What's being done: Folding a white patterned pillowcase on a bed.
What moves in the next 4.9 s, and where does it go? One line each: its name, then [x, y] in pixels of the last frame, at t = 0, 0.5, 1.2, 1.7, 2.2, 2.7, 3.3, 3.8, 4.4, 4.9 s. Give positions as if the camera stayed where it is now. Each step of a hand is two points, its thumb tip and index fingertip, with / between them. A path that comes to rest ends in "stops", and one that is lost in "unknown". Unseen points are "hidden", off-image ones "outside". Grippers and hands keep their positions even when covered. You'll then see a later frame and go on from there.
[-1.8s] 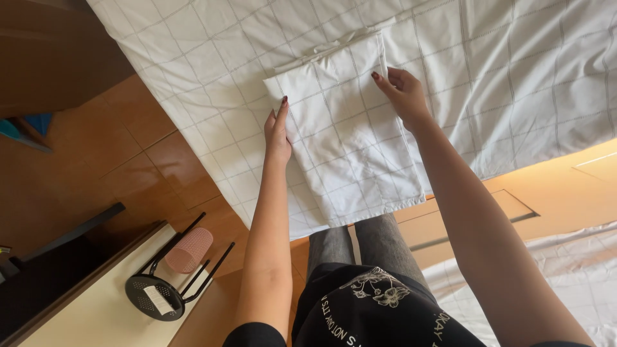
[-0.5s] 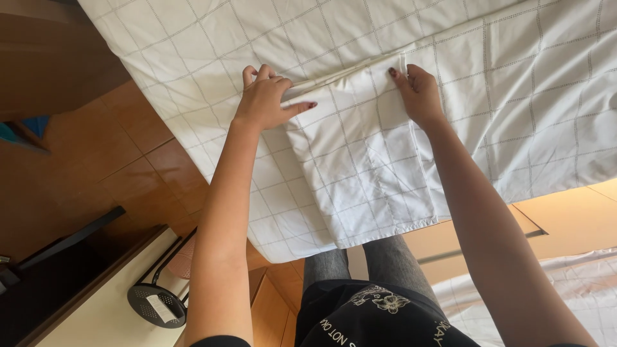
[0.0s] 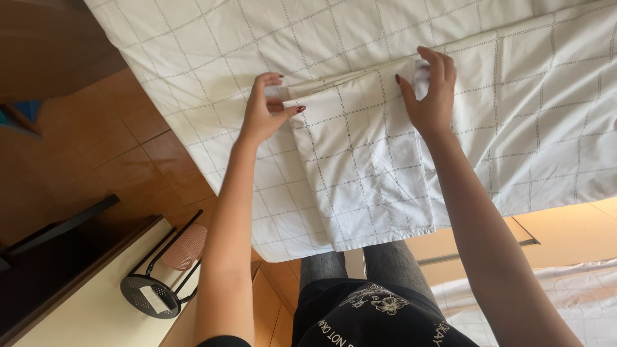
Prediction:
left hand: [301, 109]/[277, 76] [303, 119]/[299, 116] [299, 116]/[304, 113] [300, 112]/[296, 111] [305, 118]/[306, 119] [301, 112]/[298, 111] [304, 140]/[295, 133] [305, 103]/[293, 98] [299, 118]/[298, 113] [286, 112]/[286, 104]
right hand: [401, 77]/[420, 51] [349, 109]/[345, 75] [386, 82]/[389, 59] [385, 81]/[392, 67] [405, 153]/[417, 158] [415, 156]/[420, 153] [398, 166]/[409, 169] [408, 172]/[409, 164] [411, 166]/[412, 160] [393, 78]/[392, 82]

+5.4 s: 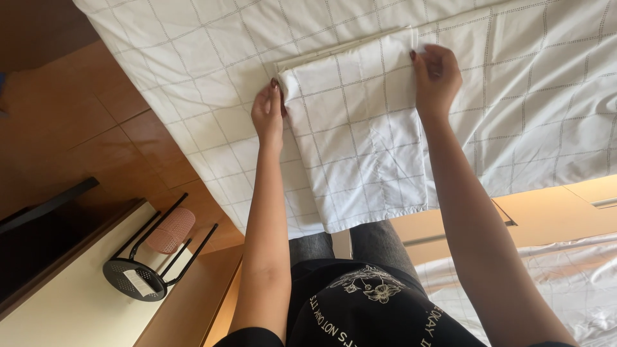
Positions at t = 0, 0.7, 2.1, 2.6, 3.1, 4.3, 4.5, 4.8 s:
white grid-patterned pillowcase: [376, 127] [385, 127] [389, 128] [393, 139] [367, 136] [441, 109] [444, 110] [401, 115]
left hand: [275, 85]/[279, 84] [315, 190]/[324, 186] [298, 171]/[298, 173] [276, 115]/[277, 112] [254, 118]/[254, 118] outside outside outside
right hand: [414, 55]/[422, 50] [415, 192]/[425, 190] [500, 196]/[492, 198] [548, 185]/[526, 177] [550, 185]/[557, 204] [514, 171]/[505, 166] [539, 173]/[528, 160] [524, 180]/[524, 179]

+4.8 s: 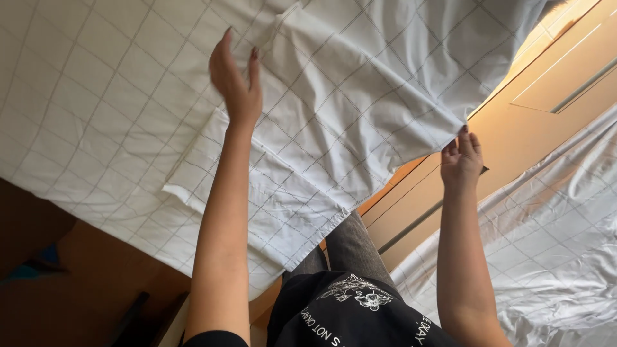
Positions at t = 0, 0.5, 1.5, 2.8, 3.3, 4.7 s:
white grid-patterned pillowcase: [333, 130] [327, 131] [336, 137] [314, 151] [310, 157] [295, 168]
left hand: [258, 58]/[232, 35] [243, 69]/[234, 53] [286, 0]/[278, 16] [238, 105]/[228, 101] [205, 170]/[182, 169] [242, 213]/[239, 198]
right hand: [464, 132]/[467, 129] [483, 123]/[470, 118] [489, 95]/[483, 90] [376, 198]/[378, 195] [384, 212]/[402, 206] [281, 251]/[286, 224]

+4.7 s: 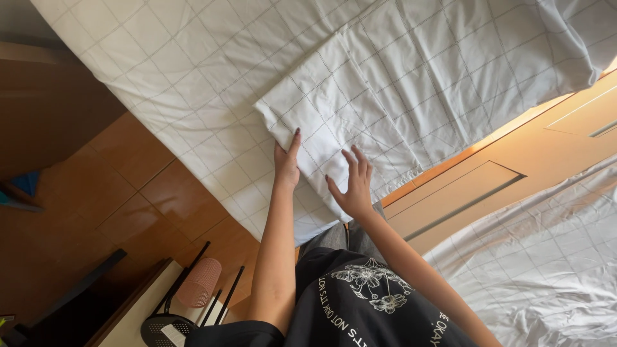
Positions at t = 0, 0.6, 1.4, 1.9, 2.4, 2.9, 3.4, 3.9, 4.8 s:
white grid-patterned pillowcase: [357, 111] [364, 110] [357, 118] [359, 121] [357, 120] [362, 114] [362, 110] [375, 98] [378, 110]
left hand: [298, 135]/[293, 126] [316, 138]/[308, 118] [257, 96]/[254, 95] [273, 93]/[272, 86] [289, 82]/[274, 83] [333, 45]/[315, 36] [328, 44]/[321, 43] [329, 33]/[328, 31] [258, 46]/[258, 34]
right hand: [327, 180]/[344, 152] [350, 179]/[369, 150] [335, 215]/[336, 220] [350, 210]/[343, 207] [360, 196]/[355, 196] [397, 174]/[403, 179] [410, 166]/[408, 162] [422, 182]/[425, 175] [414, 245]/[422, 234]

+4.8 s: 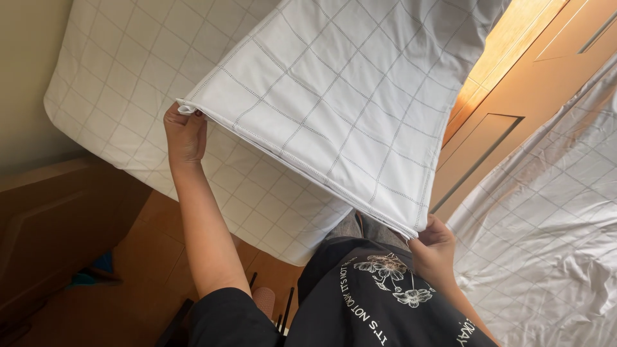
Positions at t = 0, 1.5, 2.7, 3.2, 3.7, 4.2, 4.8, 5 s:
white grid-patterned pillowcase: [333, 120] [307, 153] [328, 115] [348, 81] [305, 134] [298, 148] [320, 99] [329, 88]
left hand: [201, 109]/[198, 99] [167, 167]/[164, 162] [183, 57]/[169, 46] outside [149, 103]/[141, 96] [161, 140]/[157, 137] [220, 32]/[220, 29] [246, 9]/[244, 12]
right hand: [409, 236]/[413, 223] [372, 289]/[359, 268] [424, 216]/[442, 205] [450, 165]/[466, 158] [374, 246]/[380, 231] [337, 266]/[336, 253] [399, 179]/[406, 169] [407, 144]/[415, 136]

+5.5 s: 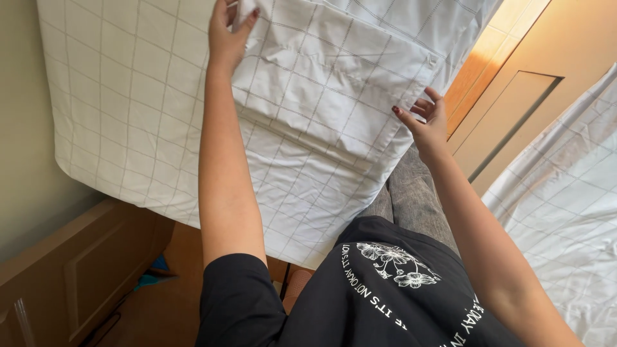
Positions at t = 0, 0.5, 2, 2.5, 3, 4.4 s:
white grid-patterned pillowcase: [328, 77] [338, 69] [330, 115] [352, 97] [348, 98] [345, 86]
left hand: [257, 12]/outside [256, 52]/[234, 42] [355, 185]/[376, 174] [357, 183]/[367, 177] [359, 182]/[359, 180] [374, 181]/[365, 181]
right hand: [400, 110]/[424, 89] [401, 101]/[431, 87] [353, 177]/[365, 154] [414, 135]/[423, 120] [424, 105]/[420, 97] [392, 90]/[413, 90]

